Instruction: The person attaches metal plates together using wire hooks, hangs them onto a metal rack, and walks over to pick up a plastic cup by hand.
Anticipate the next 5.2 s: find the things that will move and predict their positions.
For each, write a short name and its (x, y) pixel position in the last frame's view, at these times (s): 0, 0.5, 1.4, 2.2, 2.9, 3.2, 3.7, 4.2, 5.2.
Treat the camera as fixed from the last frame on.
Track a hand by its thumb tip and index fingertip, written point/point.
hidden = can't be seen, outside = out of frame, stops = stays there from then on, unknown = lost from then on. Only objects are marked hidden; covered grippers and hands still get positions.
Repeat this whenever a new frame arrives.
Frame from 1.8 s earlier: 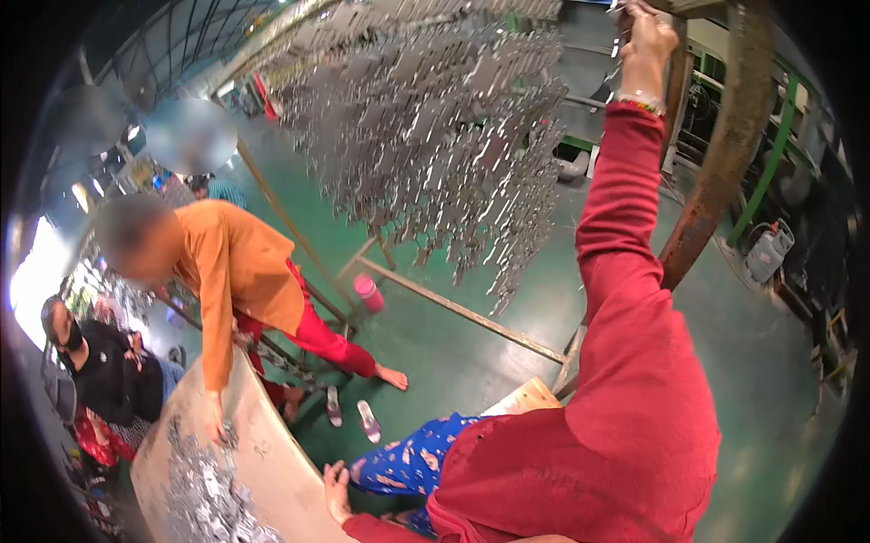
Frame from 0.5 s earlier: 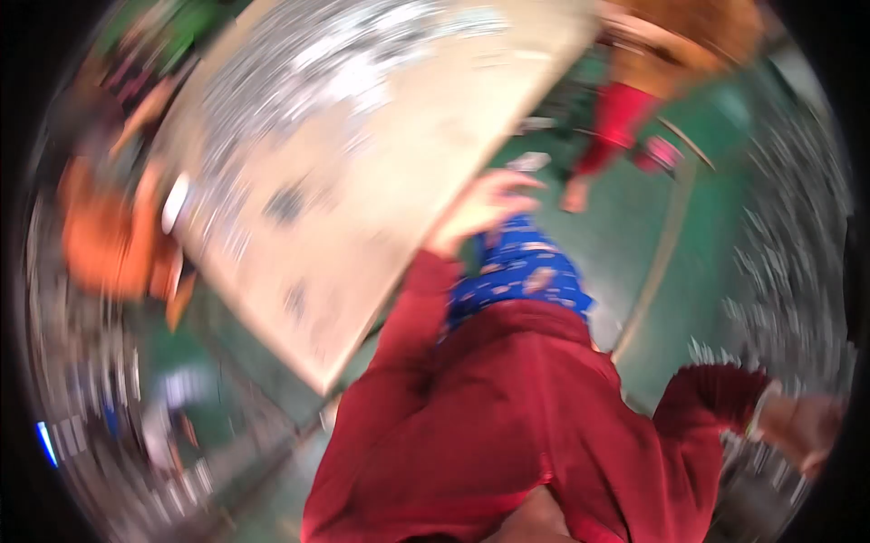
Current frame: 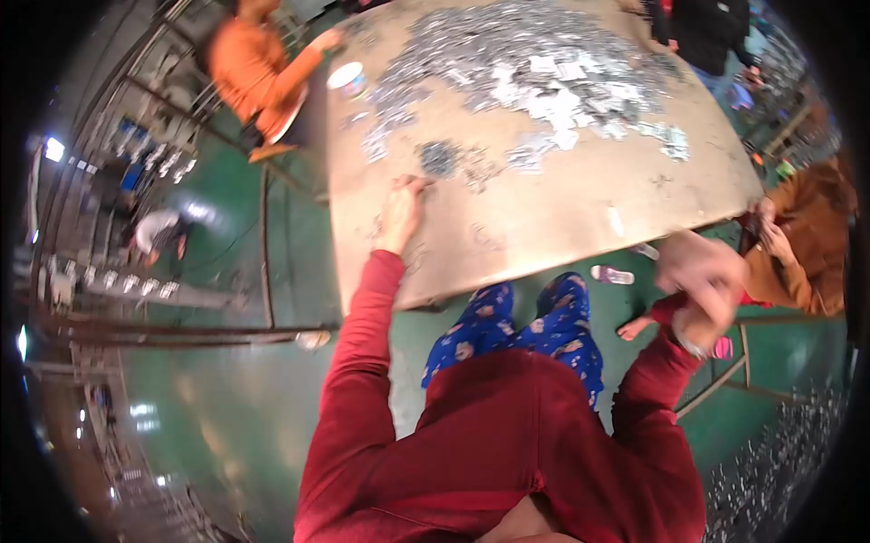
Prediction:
chain of hooked metal plates: (525, 157) (529, 150) (536, 220) (524, 232) (540, 236) (549, 251) (542, 236) (567, 252) (571, 293)
slotted metal plate: hidden hidden (527, 160) (529, 172) (531, 182) (548, 195) (551, 201) (585, 218) (583, 267)
wire hook: hidden hidden (525, 199) (531, 210) (536, 218) (545, 226) hidden hidden hidden
left hand: (423, 192)/(429, 186) (430, 168)/(430, 165) (524, 212)/(526, 208) (514, 223)/(516, 218) (534, 227)/(534, 224) (544, 236)/(543, 233) (517, 222)/(517, 212) (463, 182)/(461, 179) (569, 244)/(575, 245)
right hand: (692, 289)/(680, 279) (530, 156)/(530, 145) (544, 223)/(543, 213) (545, 189)/(543, 180) (549, 186)/(546, 171) (568, 197)/(563, 184) (573, 206)/(572, 189) (606, 228)/(606, 210) (597, 272)/(600, 259)

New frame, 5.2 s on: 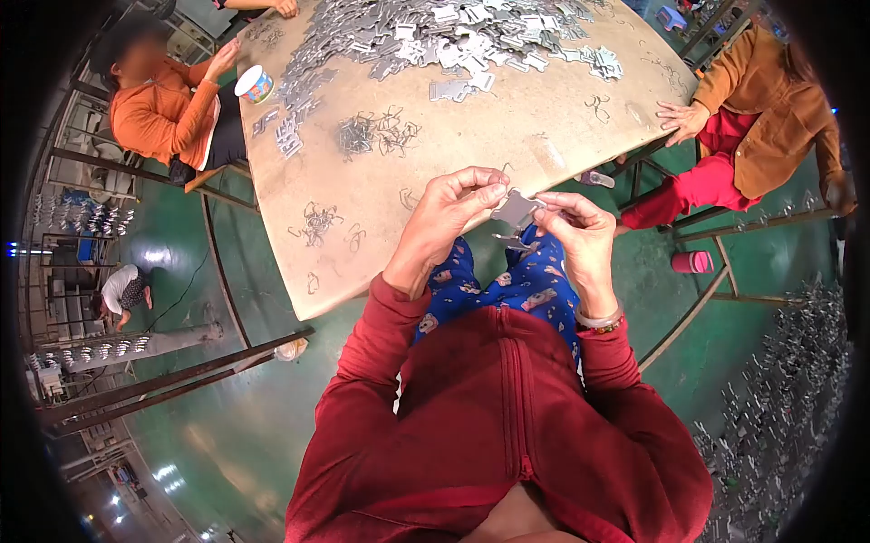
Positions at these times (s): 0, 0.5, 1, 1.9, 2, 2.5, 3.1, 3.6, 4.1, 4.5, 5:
chain of hooked metal plates: (514, 242) (524, 222) (507, 209) (519, 224) (516, 227) (519, 215) (518, 200) (518, 211) (529, 233) (523, 228) (528, 219)
slotted metal plate: hidden hidden hidden (498, 149) (509, 156) (510, 167) (541, 174) (542, 184) (537, 213) (532, 214) hidden
wire hook: (506, 174) hidden hidden (510, 199) (511, 201) hidden hidden hidden hidden hidden hidden
wire hook: hidden hidden hidden hidden hidden hidden hidden hidden (441, 159) (528, 186) hidden
left hand: (497, 188)/(506, 187) (516, 207)/(517, 198) (505, 205)/(505, 198) (505, 215)/(508, 210) (505, 213)/(508, 208) (510, 215)/(512, 209) (386, 139)/(386, 138) (370, 122)/(371, 120) (432, 160)/(438, 154) (518, 200)/(526, 195) (519, 203)/(523, 200)
right hand: (539, 212)/(540, 196) (543, 151)/(529, 147) (458, 85)/(469, 62) (508, 151)/(504, 135) (520, 159)/(517, 141) (521, 169)/(520, 148) (547, 180)/(553, 159) (549, 191)/(553, 168) (546, 216)/(549, 197) (540, 222)/(544, 205) (546, 217)/(542, 203)

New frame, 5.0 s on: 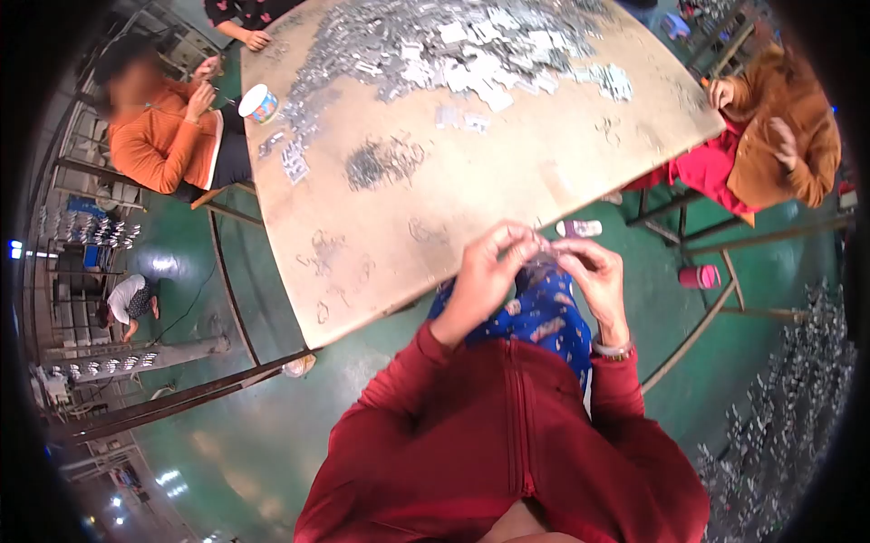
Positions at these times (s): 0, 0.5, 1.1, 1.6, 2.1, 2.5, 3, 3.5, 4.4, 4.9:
chain of hooked metal plates: (540, 261) (534, 265) (529, 254) (535, 263) (508, 264) (513, 275) (517, 289) (512, 279) (505, 296) (515, 291)
slotted metal plate: (474, 124) (476, 113) (540, 206) (542, 222) (529, 241) (540, 248) (541, 267) (536, 267) (515, 276) hidden
wire hook: hidden hidden hidden hidden hidden hidden hidden (382, 205) (514, 251) (520, 256)
left hand: (531, 246)/(535, 243) (520, 259)/(522, 257) (519, 247)/(521, 243) (521, 263)/(521, 257) (405, 179)/(399, 184) (393, 173)/(392, 173) (371, 199)/(375, 196) (380, 200)/(378, 197) (509, 265)/(515, 259) (515, 265)/(521, 261)
right hand: (558, 258)/(554, 243) (480, 126)/(473, 106) (530, 211)/(522, 178) (532, 231)/(526, 184) (524, 241)/(523, 204) (537, 246)/(538, 226) (541, 269)/(539, 249) (541, 264)/(540, 244) (525, 273)/(524, 267) (533, 278)/(530, 272)

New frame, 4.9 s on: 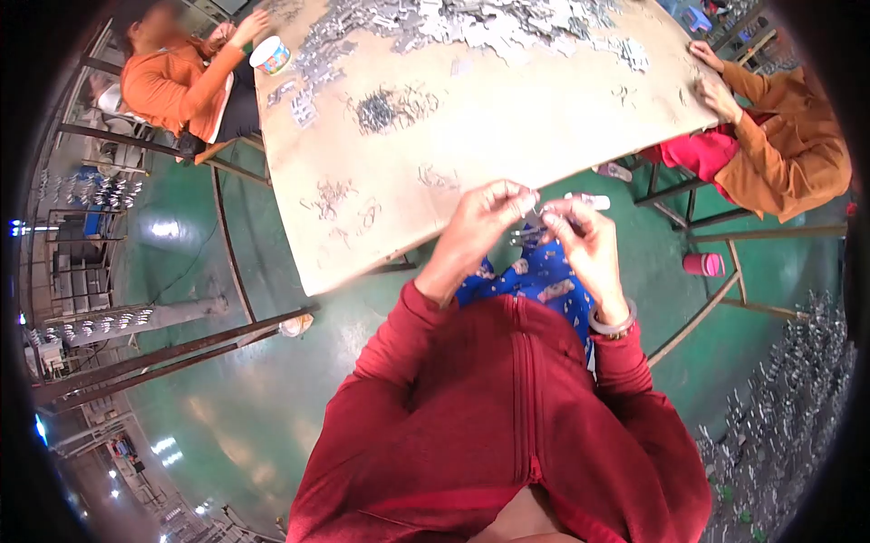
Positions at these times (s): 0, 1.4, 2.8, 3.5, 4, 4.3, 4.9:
chain of hooked metal plates: (529, 231) (540, 205) (517, 213) (524, 217) (531, 196) (540, 201) (542, 210)
slotted metal plate: hidden (543, 142) (526, 194) (530, 205) hidden hidden hidden
left hand: (531, 201)/(536, 200) (531, 190)/(533, 188) (414, 113)/(411, 109) (521, 194)/(530, 192) (524, 200)/(527, 196) (521, 212)/(520, 206) (522, 211)/(520, 209)
right hand: (548, 218)/(544, 213) (557, 149)/(552, 128) (542, 200)/(545, 183) (546, 213)/(547, 205) (588, 69)/(587, 54) outside (530, 30)/(547, 25)

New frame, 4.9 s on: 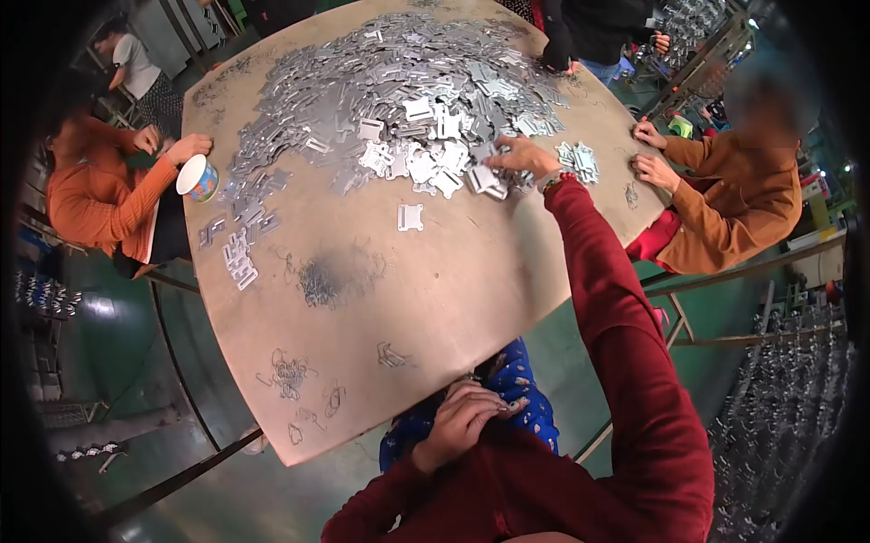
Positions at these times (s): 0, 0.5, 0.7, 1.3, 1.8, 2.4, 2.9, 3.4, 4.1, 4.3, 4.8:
chain of hooked metal plates: (514, 406) (514, 432) (514, 431) (512, 410) (506, 414) (509, 415) (506, 417) (504, 410) (505, 421) (515, 415) (525, 406)
slotted metal plate: hidden hidden hidden (516, 297) (513, 370) (512, 374) (517, 400) (511, 395) (514, 405) hidden hidden
wire hook: hidden hidden hidden hidden hidden hidden hidden (393, 292) (513, 375) (510, 384) hidden
left hand: (495, 408)/(493, 410) (504, 430)/(508, 431) (505, 430)/(508, 429) (501, 409)/(504, 407) (502, 404)/(504, 399) (503, 409)/(505, 405) (391, 312)/(386, 306) (393, 299)/(393, 289) (508, 397)/(511, 388) (506, 401)/(509, 397) (514, 407)/(517, 405)
right hand: (483, 163)/(498, 148) (519, 203)/(512, 187) (530, 227)/(523, 214) (532, 299)/(524, 281) (526, 376)/(521, 347) (527, 380)/(516, 352) (525, 405)/(527, 383) (524, 398)/(524, 383) (524, 406)/(524, 396) (530, 406)/(523, 396) (470, 273)/(455, 257)

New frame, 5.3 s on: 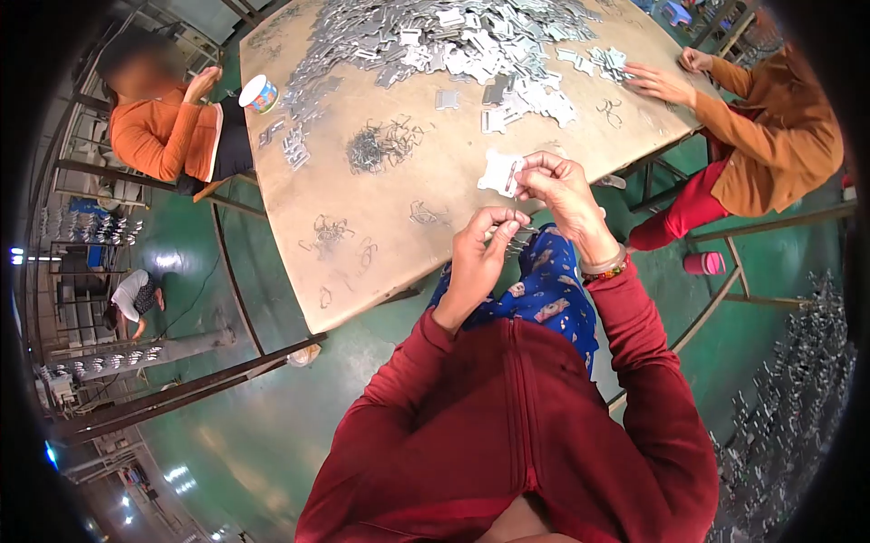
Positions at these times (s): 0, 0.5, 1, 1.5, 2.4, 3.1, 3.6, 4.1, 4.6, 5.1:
chain of hooked metal plates: (521, 238) (523, 246) (515, 235) (499, 227) (507, 248) (765, 237) hidden hidden hidden hidden
slotted metal plate: (500, 171) (511, 181) (507, 188) (498, 197) (517, 204) (788, 212) hidden hidden hidden hidden
left hand: (513, 223)/(517, 218) (516, 229)/(522, 225) (511, 230)/(512, 222) (413, 132)/(414, 129) (494, 187)/(500, 178) (757, 184)/(800, 140) (591, 269)/(596, 268) (574, 230)/(583, 226) stops
right hand: (522, 174)/(518, 169) (535, 184)/(530, 174) (529, 195)/(529, 185) (527, 205)/(527, 190) (542, 215)/(543, 198) (803, 215)/(821, 229) unknown

